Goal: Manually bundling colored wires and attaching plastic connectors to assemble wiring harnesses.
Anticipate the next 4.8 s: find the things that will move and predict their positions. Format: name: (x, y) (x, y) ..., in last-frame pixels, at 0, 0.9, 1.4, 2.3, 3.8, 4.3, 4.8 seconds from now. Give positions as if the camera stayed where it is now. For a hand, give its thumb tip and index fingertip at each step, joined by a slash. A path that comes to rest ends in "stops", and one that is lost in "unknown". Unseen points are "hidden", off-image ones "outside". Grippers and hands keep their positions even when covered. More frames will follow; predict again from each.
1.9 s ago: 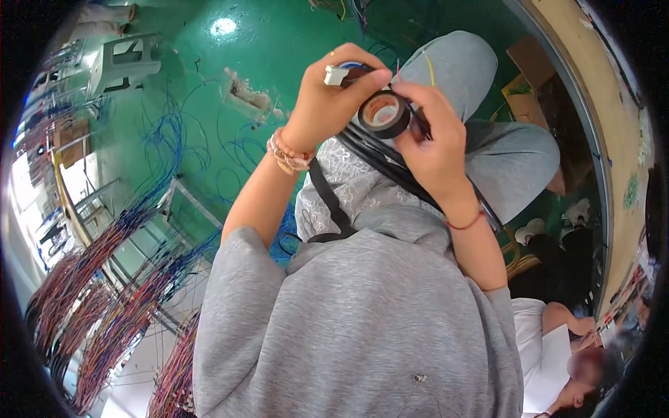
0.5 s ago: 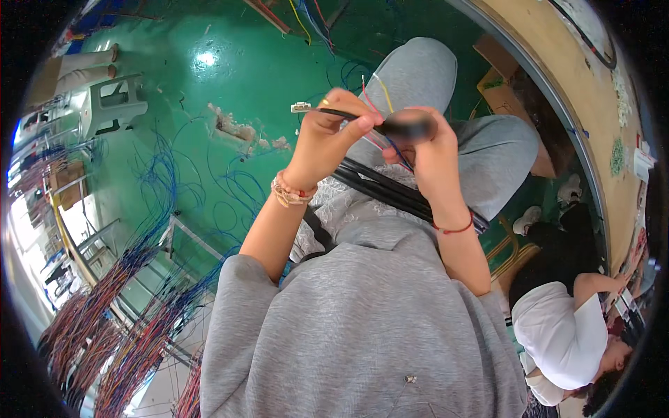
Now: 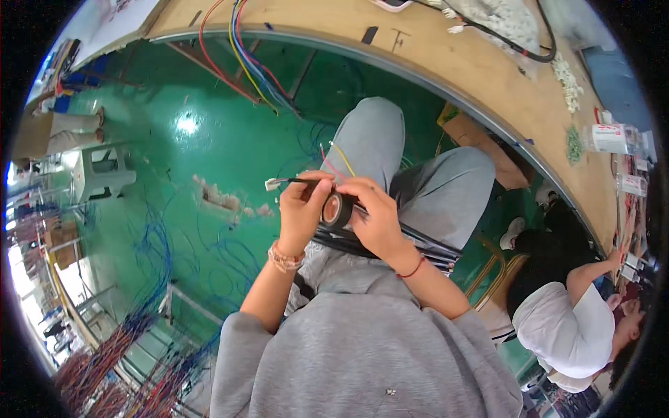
black electrical tape roll: (336, 210) (334, 200) (367, 203) (364, 206) (369, 187) (388, 191) (380, 202)
black cable with colored wires: (362, 211) (361, 206) (392, 209) (389, 212) (379, 217) (384, 214) (359, 181)
left hand: (326, 180)/(331, 183) (330, 171)/(332, 175) (337, 183)/(342, 184) (350, 184)/(355, 187) (362, 195)/(365, 196) (353, 173)/(358, 177) (361, 186)/(364, 189)
right hand: (352, 208)/(342, 188) (360, 212)/(351, 191) (375, 200)/(371, 188) (375, 204)/(371, 188) (375, 203)/(379, 182) (381, 195)/(375, 184) (377, 215)/(384, 167)

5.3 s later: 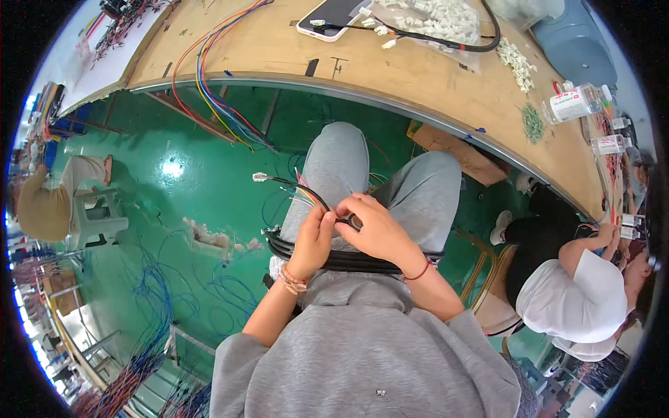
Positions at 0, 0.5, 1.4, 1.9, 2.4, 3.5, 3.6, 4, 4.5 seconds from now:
black electrical tape roll: (354, 222) (384, 166) (432, 66) stops
black cable with colored wires: (332, 213) (348, 238) (325, 237) (311, 234) (303, 233) (293, 233) (293, 234) (296, 235) (304, 238)
left hand: (331, 215)/(333, 219) (335, 214)/(336, 221) (285, 228)/(287, 225) (280, 226)/(292, 239) (275, 187)/(290, 190) (282, 194)/(293, 198) (283, 196)/(293, 199) (274, 195)/(294, 197) (287, 198)/(301, 199)
right hand: (342, 226)/(345, 214) (337, 224)/(343, 223) (316, 202)/(313, 209) (299, 206)/(292, 215) (300, 209)/(300, 203) (297, 187)/(303, 181) (297, 187)/(303, 181) (300, 186)/(304, 178) (284, 185)/(287, 177)

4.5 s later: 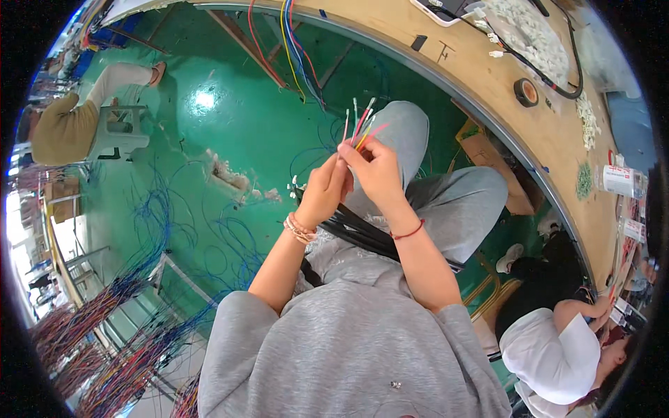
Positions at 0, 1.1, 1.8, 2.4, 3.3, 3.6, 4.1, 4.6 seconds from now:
black cable with colored wires: (346, 209) (391, 206) (380, 198) (370, 190) (350, 183) (356, 179) (358, 170) (361, 174)
small white plastic connector: hidden hidden (374, 142) (341, 133) (321, 146) (329, 155) (343, 161) (342, 155)
left hand: (341, 162)/(353, 168) (386, 153)/(393, 157) (371, 153)/(375, 137) (337, 137)/(339, 126) (312, 147)/(315, 139) (326, 157)/(323, 148) (341, 164)/(339, 161) (334, 159)/(334, 147)
right hand: (345, 148)/(348, 140) (511, 36)/(508, 32) (385, 143)/(382, 129) (379, 144)/(377, 142) (337, 168)/(339, 165) (342, 169)/(345, 168) (349, 169)/(353, 170) (360, 170)/(361, 167)

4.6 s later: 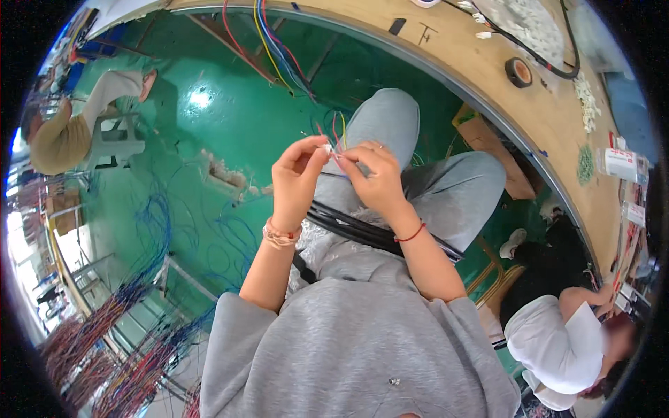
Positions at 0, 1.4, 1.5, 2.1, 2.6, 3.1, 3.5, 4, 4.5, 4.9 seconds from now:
black electrical tape roll: (518, 72) (361, 192) (360, 193) (362, 217) (347, 226) (349, 195) (348, 198) (349, 194) (345, 196) (324, 176)
black cable with colored wires: (348, 167) (350, 173) (350, 174) (352, 186) (363, 191) (343, 176) (343, 178) (343, 178) (342, 181) (353, 191)
small white plastic connector: (327, 148) hidden hidden hidden hidden (309, 200) (318, 201) (325, 198) (321, 195) (318, 195)
left hand: (319, 154)/(319, 141) (348, 180)/(350, 173) (348, 181)/(350, 174) (347, 197)/(350, 191) (331, 207)/(334, 201) (316, 204)/(301, 164) (323, 206)/(310, 163) (332, 201)/(319, 170) (331, 198)/(323, 182) (327, 198)/(307, 175)
right hand: (347, 163)/(347, 160) (360, 190)/(368, 172) (358, 193)/(366, 175) (358, 202)/(338, 201) (342, 201)/(331, 216) (340, 183)/(342, 176) (335, 186)/(338, 178) (339, 179)/(347, 164) (349, 174)/(361, 154) (363, 164)/(357, 146)

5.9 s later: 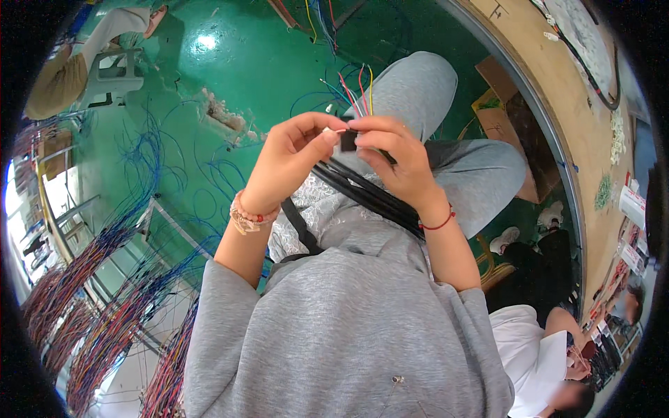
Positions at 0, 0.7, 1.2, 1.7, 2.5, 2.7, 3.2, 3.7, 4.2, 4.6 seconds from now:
black electrical tape roll: (348, 136) (373, 122) (341, 147) (388, 140) (358, 157) (393, 137) (349, 146) (400, 138) (353, 144) (377, 148)
black cable with colored wires: (386, 155) (386, 153) (380, 159) (376, 162) (377, 149) (385, 170) (375, 158) (389, 166) (389, 155) (396, 150)
small white plastic connector: (329, 134) (323, 127) (318, 122) (319, 127) (316, 116) (319, 124) (321, 116) (320, 115) (314, 104) (314, 116)
left hand: (335, 135)/(344, 129) (342, 139)/(350, 129) (335, 120)/(338, 112) (341, 122)/(345, 122) (342, 120)/(349, 124) (347, 125)/(353, 124) (346, 115)/(348, 113) (357, 119)/(361, 120) (349, 108)/(353, 109) (356, 117)/(359, 122)
right hand: (362, 151)/(362, 141) (368, 125)/(367, 111) (364, 148)/(359, 128) (380, 139)/(382, 120) (368, 146)/(373, 135) (378, 134)/(384, 122) (364, 148)/(362, 132) (397, 131)/(399, 125) (379, 152)/(375, 130) (390, 144)/(387, 124)

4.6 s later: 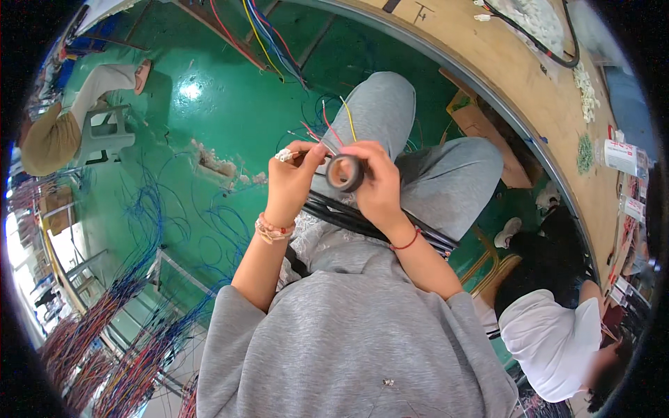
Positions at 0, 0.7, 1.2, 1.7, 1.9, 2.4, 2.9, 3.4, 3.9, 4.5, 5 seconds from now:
black electrical tape roll: (344, 172) (349, 173) (351, 154) (357, 168) (386, 153) (468, 112) (539, 82) stops
black cable with colored wires: (362, 170) (362, 185) (343, 182) (354, 177) (348, 169) (358, 190) (361, 192) (349, 180) (352, 192) (354, 192) (346, 174)
small white plastic connector: (283, 155) (286, 161) (288, 135) (305, 126) (308, 121) (258, 142) hidden hidden hidden hidden hidden
left hand: (320, 149)/(324, 152) (322, 146)/(325, 149) (330, 150)/(336, 151) (342, 156)/(344, 159) (338, 149)/(342, 153) (293, 154)/(298, 159) (300, 172)/(295, 176) (323, 135)/(326, 138) (329, 136)/(333, 132) (319, 143)/(328, 141) (281, 105)/(281, 115)
right hand: (355, 166)/(347, 149) (351, 171)/(347, 153) (352, 163)/(356, 142) (351, 163)/(353, 156) (349, 161)/(354, 161) (492, 74)/(495, 62) (376, 131)/(379, 114) (338, 155)/(342, 135) (347, 152)/(341, 138) (341, 134)/(331, 131) (361, 124)/(342, 123)

